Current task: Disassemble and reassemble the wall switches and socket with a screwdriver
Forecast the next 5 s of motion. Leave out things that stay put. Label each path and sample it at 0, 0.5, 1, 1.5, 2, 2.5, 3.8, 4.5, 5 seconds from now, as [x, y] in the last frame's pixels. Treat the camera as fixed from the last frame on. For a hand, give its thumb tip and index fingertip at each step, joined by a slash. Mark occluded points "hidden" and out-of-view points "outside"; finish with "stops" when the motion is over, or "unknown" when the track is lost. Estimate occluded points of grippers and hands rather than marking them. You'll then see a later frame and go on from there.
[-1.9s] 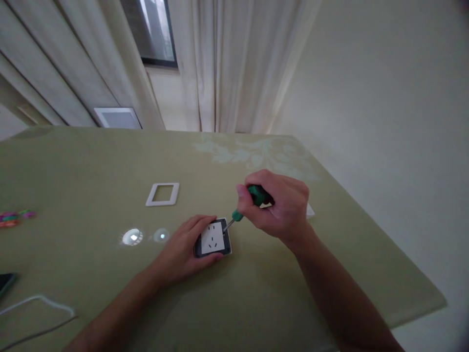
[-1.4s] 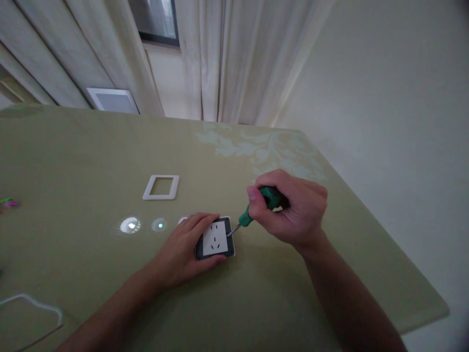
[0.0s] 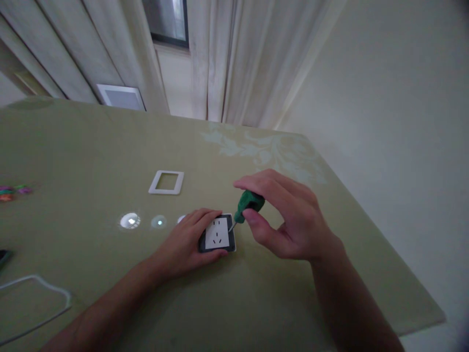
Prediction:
green-handled screwdriver: [243, 212] [239, 213] [248, 213] [241, 211] [253, 218] [242, 211] [250, 219] [256, 222] [250, 221]
right hand: [246, 209]/[236, 194] [243, 213]/[228, 192] [244, 209]/[238, 188] [250, 208]/[232, 179] [243, 208]/[247, 193] [252, 207]/[232, 180] [239, 215]/[242, 200] [241, 212]/[240, 199] [234, 221]/[230, 198]

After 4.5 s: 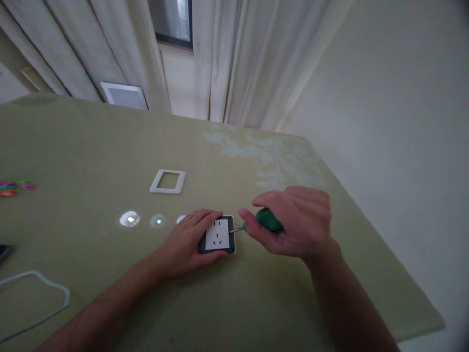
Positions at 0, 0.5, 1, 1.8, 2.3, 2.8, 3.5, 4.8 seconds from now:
green-handled screwdriver: [257, 222] [252, 221] [245, 220] [246, 209] [234, 217] [232, 220] [229, 230] [252, 208]
wall socket with box: [218, 235] [217, 234] [217, 234] [216, 234] [223, 244] [224, 245] [224, 243] [218, 232]
left hand: [223, 251]/[225, 216] [224, 251]/[225, 218] [223, 248]/[223, 218] [216, 254]/[225, 216] [218, 262]/[227, 230] [219, 262]/[229, 231] [222, 261]/[231, 230] [214, 249]/[222, 213]
right hand: [243, 212]/[241, 199] [235, 221]/[232, 198] [234, 223]/[234, 206] [235, 214]/[230, 186] [225, 221]/[218, 192] [225, 224]/[215, 196] [231, 234]/[206, 192] [244, 196]/[248, 189]

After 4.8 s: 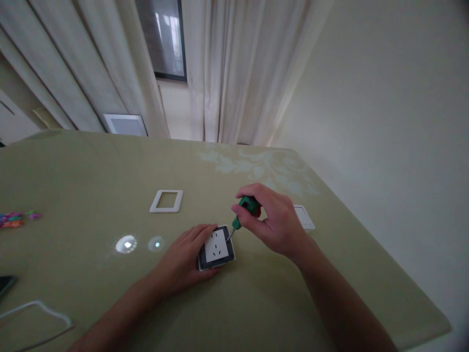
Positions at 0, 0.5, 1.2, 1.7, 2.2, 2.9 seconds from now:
green-handled screwdriver: [240, 218] [238, 219] [261, 215] [247, 212] stops
wall socket with box: [216, 247] [217, 247] [220, 244] [225, 251] stops
white socket cover frame: [166, 200] [166, 200] [166, 200] [166, 202] [226, 253] [230, 265]
left hand: [213, 265]/[219, 228] [214, 264]/[219, 228] [218, 266]/[222, 227] [169, 212]/[167, 206] [227, 264]/[219, 259] [228, 273]/[233, 241]
right hand: [233, 208]/[237, 202] [234, 211]/[230, 196] [265, 189]/[269, 197] [261, 214]/[261, 221] stops

